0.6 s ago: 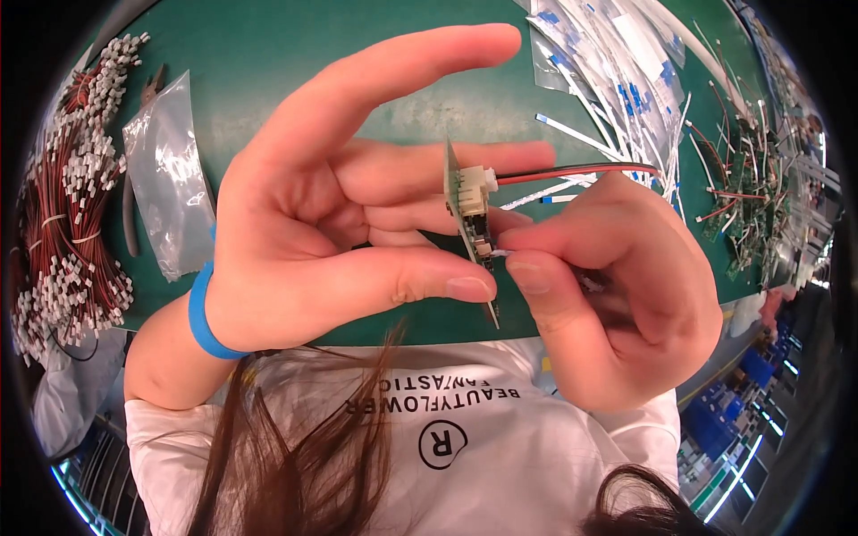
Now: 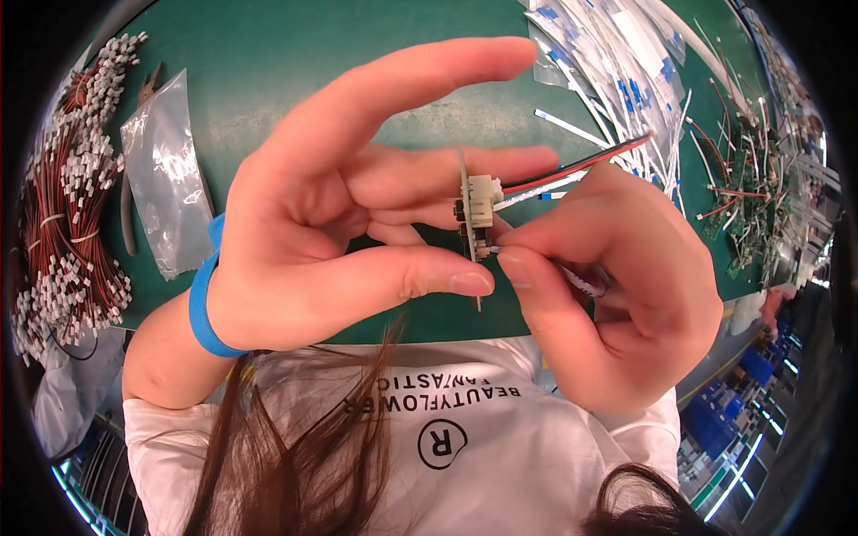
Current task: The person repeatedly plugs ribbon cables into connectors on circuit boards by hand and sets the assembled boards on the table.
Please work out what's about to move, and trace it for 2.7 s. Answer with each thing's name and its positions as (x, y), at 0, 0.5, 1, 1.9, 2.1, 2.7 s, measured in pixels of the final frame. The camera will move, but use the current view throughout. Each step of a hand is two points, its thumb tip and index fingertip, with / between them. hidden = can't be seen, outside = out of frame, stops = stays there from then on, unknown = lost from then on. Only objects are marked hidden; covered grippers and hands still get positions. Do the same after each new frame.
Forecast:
white ribbon cable with blue ends: (574, 277) (570, 282) (558, 270) (567, 249) (563, 253) (558, 257)
left hand: (490, 285)/(428, 36) (485, 287)/(441, 50) (492, 284)/(462, 38) (487, 256)/(428, 4) (471, 265)/(434, 27) (478, 262)/(442, 28)
right hand: (529, 253)/(539, 252) (526, 255)/(535, 253) (514, 233)/(524, 230) (518, 229)/(522, 224) (515, 230)/(519, 224) (512, 225)/(514, 226)

